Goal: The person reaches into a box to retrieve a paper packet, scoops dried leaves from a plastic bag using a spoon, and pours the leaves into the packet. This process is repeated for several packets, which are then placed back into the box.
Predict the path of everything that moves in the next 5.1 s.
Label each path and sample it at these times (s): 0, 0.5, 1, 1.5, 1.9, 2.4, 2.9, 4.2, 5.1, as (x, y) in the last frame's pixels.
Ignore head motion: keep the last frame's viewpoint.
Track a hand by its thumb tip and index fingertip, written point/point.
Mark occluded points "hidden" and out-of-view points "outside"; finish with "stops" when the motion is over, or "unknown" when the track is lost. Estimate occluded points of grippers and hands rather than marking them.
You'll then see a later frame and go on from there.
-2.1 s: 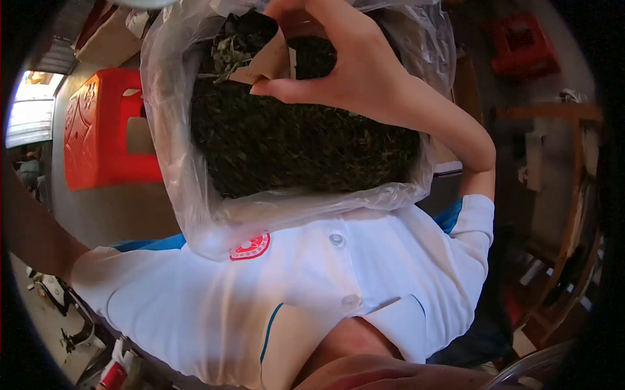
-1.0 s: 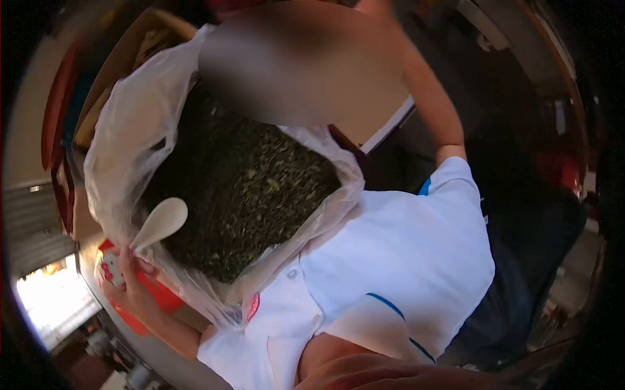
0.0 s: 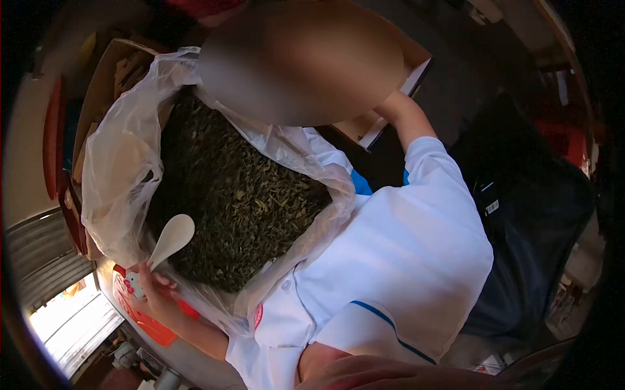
white Hello Kitty spoon: (162, 251) (163, 251) (164, 250) (163, 251) (163, 254) (164, 254) (162, 256) (162, 257) (147, 267)
left hand: (138, 265)/(144, 258) (142, 265)/(150, 261) (142, 265)/(148, 260) (141, 266)/(149, 261) (144, 265)/(152, 262) (158, 267)/(161, 264) (159, 266)/(160, 264) (158, 265)/(161, 265) (144, 271)/(146, 273)
right hand: (275, 60)/(280, 33) (280, 59)/(283, 33) (283, 65)/(283, 41) (278, 64)/(282, 36) (241, 19)/outside (101, 170)/(97, 155) (96, 181)/(75, 174) (122, 181)/(78, 203) (84, 180)/(25, 168)

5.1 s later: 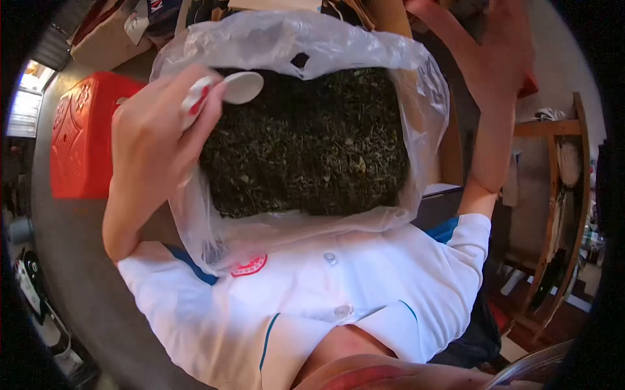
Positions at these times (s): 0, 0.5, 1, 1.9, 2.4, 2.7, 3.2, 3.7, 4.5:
white Hello Kitty spoon: (225, 91) (295, 87) (308, 97) (201, 94) (238, 92) (241, 83) (258, 75) (267, 74) (182, 28)
brown paper packet: hidden (468, 129) (450, 102) (323, 112) (331, 121) (333, 119) (330, 115) (329, 113) (327, 91)
left hand: (217, 90)/(211, 93) (308, 82)/(298, 97) (291, 79)/(296, 97) (159, 84)/(184, 84) (193, 67)/(205, 73) (186, 54)/(193, 58) (187, 61)/(190, 40) (194, 71)/(194, 46) (130, 51)/(130, 26)
right hand: (398, 3)/outside (436, 136)/(489, 92) (419, 140)/(457, 75) (331, 131)/(324, 82) (336, 139)/(331, 93) (336, 143)/(337, 92) (337, 141)/(345, 89) (337, 145)/(344, 90) (325, 125)/(332, 72)

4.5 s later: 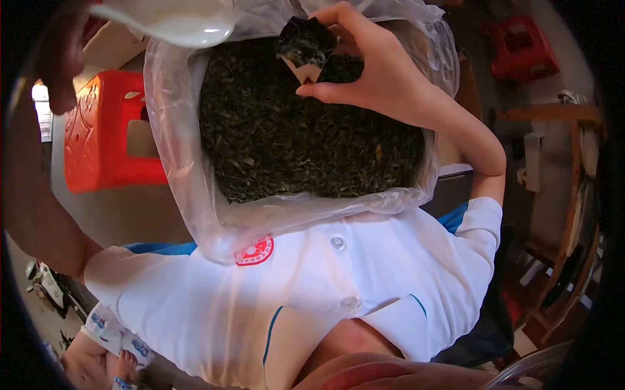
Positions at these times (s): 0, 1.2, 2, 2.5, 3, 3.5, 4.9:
white Hello Kitty spoon: (146, 17) (221, 65) (230, 64) (219, 71) (220, 68) (207, 39) (223, 80)
brown paper packet: (307, 51) (426, 64) (421, 61) hidden hidden hidden hidden
left hand: (96, 49)/(102, 26) (196, 47)/(195, 56) (194, 47)/(196, 63) (193, 62)/(197, 70) (205, 62)/(207, 70) (200, 39)/(198, 37) (207, 66)/(221, 76)
right hand: (308, 88)/(311, 31) (418, 64)/(437, 58) (412, 61)/(436, 54) (477, 16)/(493, 17) outside unknown

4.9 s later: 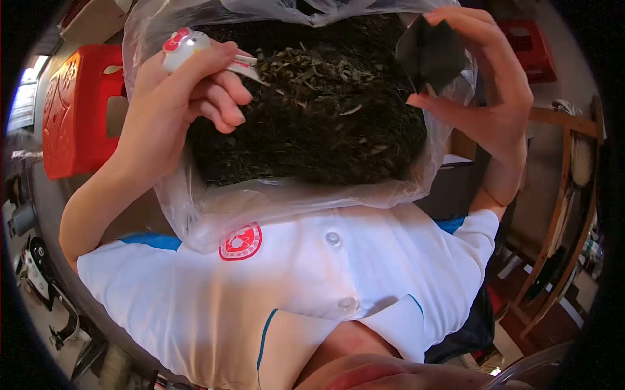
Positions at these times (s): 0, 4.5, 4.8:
white Hello Kitty spoon: (244, 64) outside (180, 24)
brown paper packet: (431, 56) (341, 42) (344, 38)
right hand: (425, 85)/(437, 22) (351, 77)/(372, 8) (356, 81)/(375, 6)

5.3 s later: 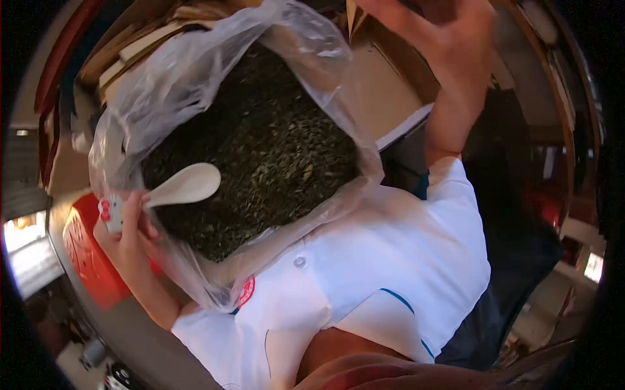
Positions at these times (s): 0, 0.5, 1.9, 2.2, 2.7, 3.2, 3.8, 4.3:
white Hello Kitty spoon: (164, 193) (156, 175) (156, 181) (157, 182) (152, 184) (147, 185) (139, 118) (202, 72)
brown paper packet: (355, 16) (355, 15) (342, 36) (355, 12) hidden hidden hidden hidden
brown paper packet: hidden hidden hidden hidden hidden hidden (199, 57) (242, 44)
left hand: (129, 194)/(136, 197) (116, 180)/(126, 180) (124, 189)/(132, 189) (128, 189)/(135, 188) (131, 189)/(139, 191) (128, 189)/(137, 191) (139, 123)/(134, 110) (202, 83)/(198, 79)
right hand: outside (350, 18)/(362, 4) (339, 45)/(348, 24) (361, 19)/outside (215, 34)/(179, 24) (175, 25)/(145, 4) (212, 44)/(147, 3) (261, 68)/outside

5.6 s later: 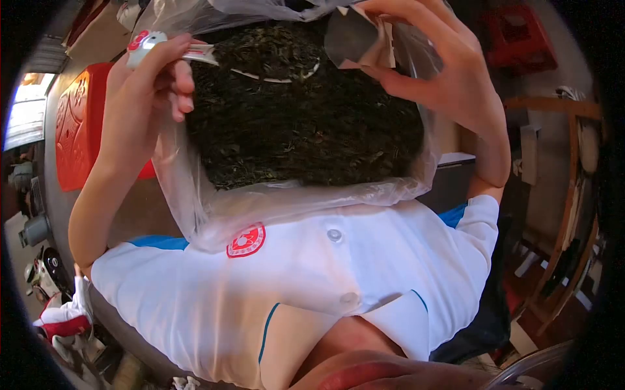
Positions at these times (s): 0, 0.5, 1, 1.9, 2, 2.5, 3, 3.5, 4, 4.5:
white Hello Kitty spoon: (207, 53) (196, 50) (202, 32) (211, 13) (221, 13) (216, 13) (228, 3) (118, 13) (202, 77) (220, 75)
brown paper packet: (359, 39) (326, 52) (324, 53) (304, 36) (299, 37) (307, 37) (305, 30) (332, 8) (435, 46) (459, 61)
left hand: (177, 41)/(197, 48) (163, 44)/(180, 48) (176, 19)/(188, 32) outside outside outside unknown
right hand: (384, 69)/(371, 7) (341, 80)/(328, 27) (326, 77)/(322, 27) (310, 57)/(309, 2) (308, 57)/outside (316, 58)/outside (315, 55)/outside (342, 42)/outside (521, 54)/(536, 48) (455, 62)/(468, 54)

